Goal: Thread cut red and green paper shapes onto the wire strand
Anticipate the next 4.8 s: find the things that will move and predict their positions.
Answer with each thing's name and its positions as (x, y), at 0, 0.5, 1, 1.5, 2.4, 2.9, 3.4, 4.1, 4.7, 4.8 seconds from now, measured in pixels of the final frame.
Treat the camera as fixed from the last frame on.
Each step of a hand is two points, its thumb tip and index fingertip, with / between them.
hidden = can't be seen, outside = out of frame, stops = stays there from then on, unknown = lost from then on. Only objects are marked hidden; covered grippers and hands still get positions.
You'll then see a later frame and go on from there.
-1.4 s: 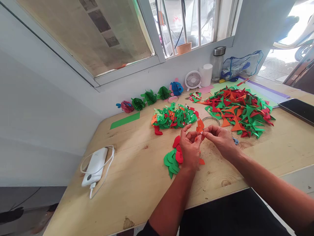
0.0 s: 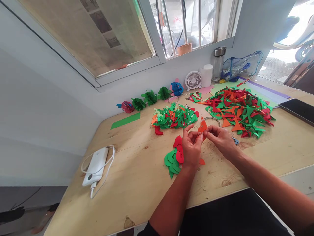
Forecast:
orange wavy paper cutout: (203, 127) (202, 129) (209, 130) (203, 126) (199, 158) stops
red wavy paper cutout: hidden hidden hidden hidden hidden hidden hidden (181, 140) (190, 143) (190, 141)
left hand: (202, 134)/(194, 125) (203, 134)/(193, 125) (204, 136)/(197, 127) (197, 132)/(190, 127) (186, 129)/(185, 125) (208, 135)/(211, 132) (182, 142)/(183, 139) (179, 143)/(177, 144) (187, 143)/(184, 141) (188, 144)/(185, 138)
right hand: (202, 132)/(204, 136) (206, 129)/(206, 136) (206, 129)/(207, 132) (211, 124)/(209, 127) (221, 121)/(218, 122) (226, 119)/(223, 119) (221, 121)/(218, 121) (213, 127)/(210, 127) (198, 142)/(198, 143) (199, 140)/(198, 142)

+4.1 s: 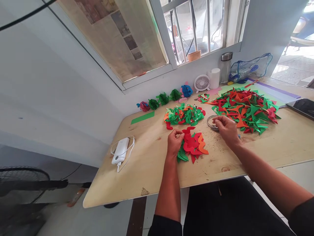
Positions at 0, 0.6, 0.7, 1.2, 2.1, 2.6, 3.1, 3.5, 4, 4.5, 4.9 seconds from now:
red wavy paper cutout: (187, 132) (194, 134) (194, 132) (192, 133) (197, 136) (200, 134) (199, 132) (201, 131) (201, 130) (202, 125) (196, 131)
left hand: (185, 134)/(184, 135) (191, 133)/(189, 132) (192, 133)/(190, 130) (189, 132)/(187, 133) (195, 133)/(194, 135) (199, 136)/(197, 139) (199, 137)/(198, 137) (198, 136)/(198, 136) (196, 133)/(196, 136) (190, 130)/(191, 135) (191, 132)/(194, 131)
right hand: (214, 121)/(212, 122) (201, 133)/(201, 135) (202, 132)/(202, 134) (200, 137)/(201, 140) (199, 135)/(201, 140) (201, 130)/(202, 135) (202, 130)/(204, 135) (203, 129)/(205, 134) (203, 132)/(203, 135) (207, 128)/(207, 128) (204, 133)/(201, 134)

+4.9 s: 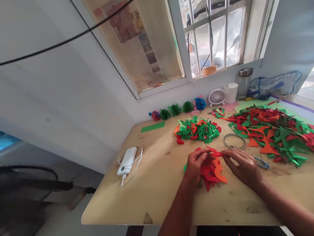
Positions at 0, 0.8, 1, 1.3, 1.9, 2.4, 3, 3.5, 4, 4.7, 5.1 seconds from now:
red wavy paper cutout: (214, 153) (211, 154) (211, 153) (210, 153) (218, 158) (222, 156) (223, 154) (223, 154) (223, 155) (212, 147) (210, 146)
left hand: (208, 154)/(211, 152) (211, 156)/(208, 151) (211, 156)/(207, 152) (210, 154)/(207, 152) (219, 159)/(216, 156) (225, 163)/(221, 165) (224, 161)/(219, 167) (224, 161)/(220, 166) (223, 161)/(220, 166) (212, 153)/(212, 158) (210, 151)/(210, 157)
right hand: (224, 157)/(220, 157) (218, 162)/(214, 163) (217, 163)/(214, 163) (217, 162)/(214, 160) (219, 156)/(222, 164) (222, 151)/(226, 161) (223, 148)/(226, 158) (223, 148)/(227, 158) (223, 149)/(226, 158) (219, 132)/(220, 134) (200, 125)/(202, 124)

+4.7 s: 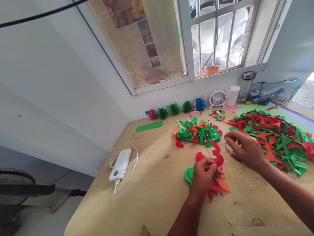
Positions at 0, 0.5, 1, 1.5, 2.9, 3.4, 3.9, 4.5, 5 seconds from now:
red wavy paper cutout: (217, 155) (216, 153) (215, 152) (213, 152) hidden hidden (210, 150) (212, 148) (223, 139)
blue thread snips: (271, 171) (271, 171) (271, 171) (271, 171) (271, 171) (271, 171) (271, 171) (240, 157) (237, 154)
right hand: (226, 139)/(226, 140) (202, 128)/(204, 127) (207, 124)/(209, 126) (209, 125)/(208, 130) unknown

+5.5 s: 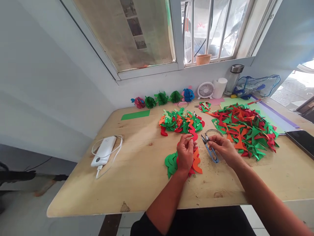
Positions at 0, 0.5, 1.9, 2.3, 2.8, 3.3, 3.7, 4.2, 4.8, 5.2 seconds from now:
red wavy paper cutout: (194, 134) (201, 138) (203, 138) (202, 139) (203, 139) (206, 139) (209, 138) (208, 136) stops
left hand: (193, 140)/(192, 137) (201, 143)/(202, 143) (202, 144)/(203, 147) (202, 145)/(203, 147) (202, 143)/(202, 147) (206, 143)/(206, 145) (209, 142)/(208, 146) (208, 140)/(207, 143) (206, 140)/(206, 143) (206, 141)/(205, 144)
right hand: (207, 142)/(208, 142) (206, 145)/(205, 144) (207, 144)/(205, 143) (206, 142)/(207, 144) (207, 145)/(205, 146) (213, 137)/(214, 137) (213, 141)/(213, 130) (213, 142)/(210, 132) (211, 142)/(207, 134) (210, 143)/(208, 134)

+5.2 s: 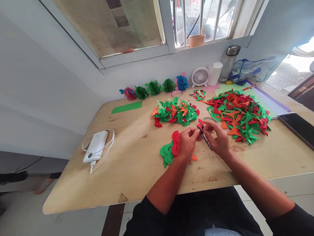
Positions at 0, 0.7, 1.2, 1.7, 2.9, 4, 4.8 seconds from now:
red wavy paper cutout: (201, 125) (200, 128) (197, 130) (199, 123) (204, 134) (201, 139) (202, 139)
blue thread snips: (206, 138) (207, 141) (210, 140) (212, 140) (213, 145) stops
left hand: (201, 129)/(200, 133) (203, 131)/(203, 134) (200, 131)/(202, 131) (200, 131)/(194, 124) (203, 132)/(200, 129) (200, 131)/(199, 132) (200, 131)/(199, 132)
right hand: (205, 131)/(202, 122) (206, 129)/(209, 116) (210, 127)/(214, 113) (212, 127)/(213, 115) (206, 130)/(210, 115) (205, 130)/(203, 118) (205, 131)/(203, 119)

